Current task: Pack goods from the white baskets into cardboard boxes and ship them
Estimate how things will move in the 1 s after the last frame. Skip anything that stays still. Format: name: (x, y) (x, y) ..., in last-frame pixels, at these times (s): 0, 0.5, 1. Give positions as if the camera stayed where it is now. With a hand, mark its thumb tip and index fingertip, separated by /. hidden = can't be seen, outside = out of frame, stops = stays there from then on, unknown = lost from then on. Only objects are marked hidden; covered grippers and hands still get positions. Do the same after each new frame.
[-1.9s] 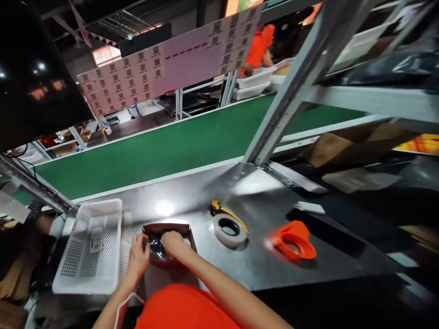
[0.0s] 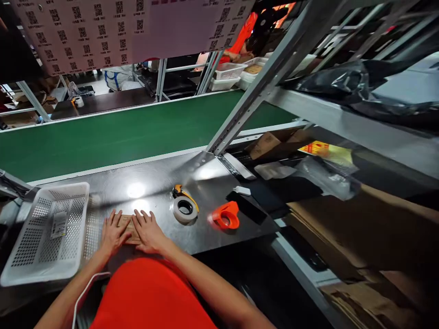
small cardboard box: (130, 229) (138, 234) (146, 233)
yellow tape dispenser with clear tape: (185, 207) (185, 207) (181, 216)
left hand: (127, 229)/(128, 219) (120, 222)/(117, 214) (127, 220)/(122, 210)
right hand: (135, 248)/(131, 216) (147, 224)/(146, 209) (186, 212)/(184, 202)

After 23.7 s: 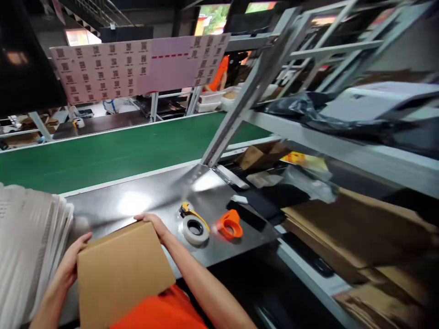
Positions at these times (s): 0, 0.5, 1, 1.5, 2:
larger cardboard box: (123, 272) (126, 252) (125, 223) (127, 245) (132, 249)
left hand: (87, 241)/(90, 233) (102, 259)/(105, 247) (102, 225)/(105, 221) (104, 251)/(106, 240) (107, 249)/(110, 239)
right hand: (141, 216)/(134, 219) (158, 246)/(150, 229) (147, 217)/(143, 204) (175, 227)/(175, 218) (183, 227)/(181, 216)

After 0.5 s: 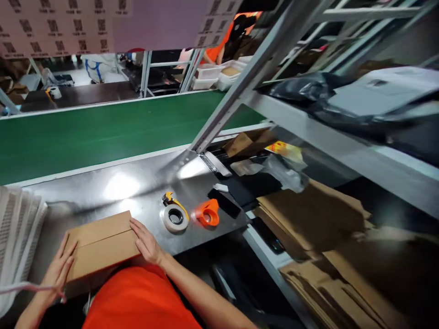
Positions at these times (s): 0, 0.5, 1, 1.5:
larger cardboard box: (102, 249) (102, 217) (104, 240) (108, 245)
left hand: (75, 257)/(80, 242) (74, 224)/(80, 216) (77, 250)/(82, 234) (79, 249)/(86, 235)
right hand: (136, 241)/(129, 223) (127, 211)/(124, 196) (155, 220)/(157, 209) (164, 221)/(163, 209)

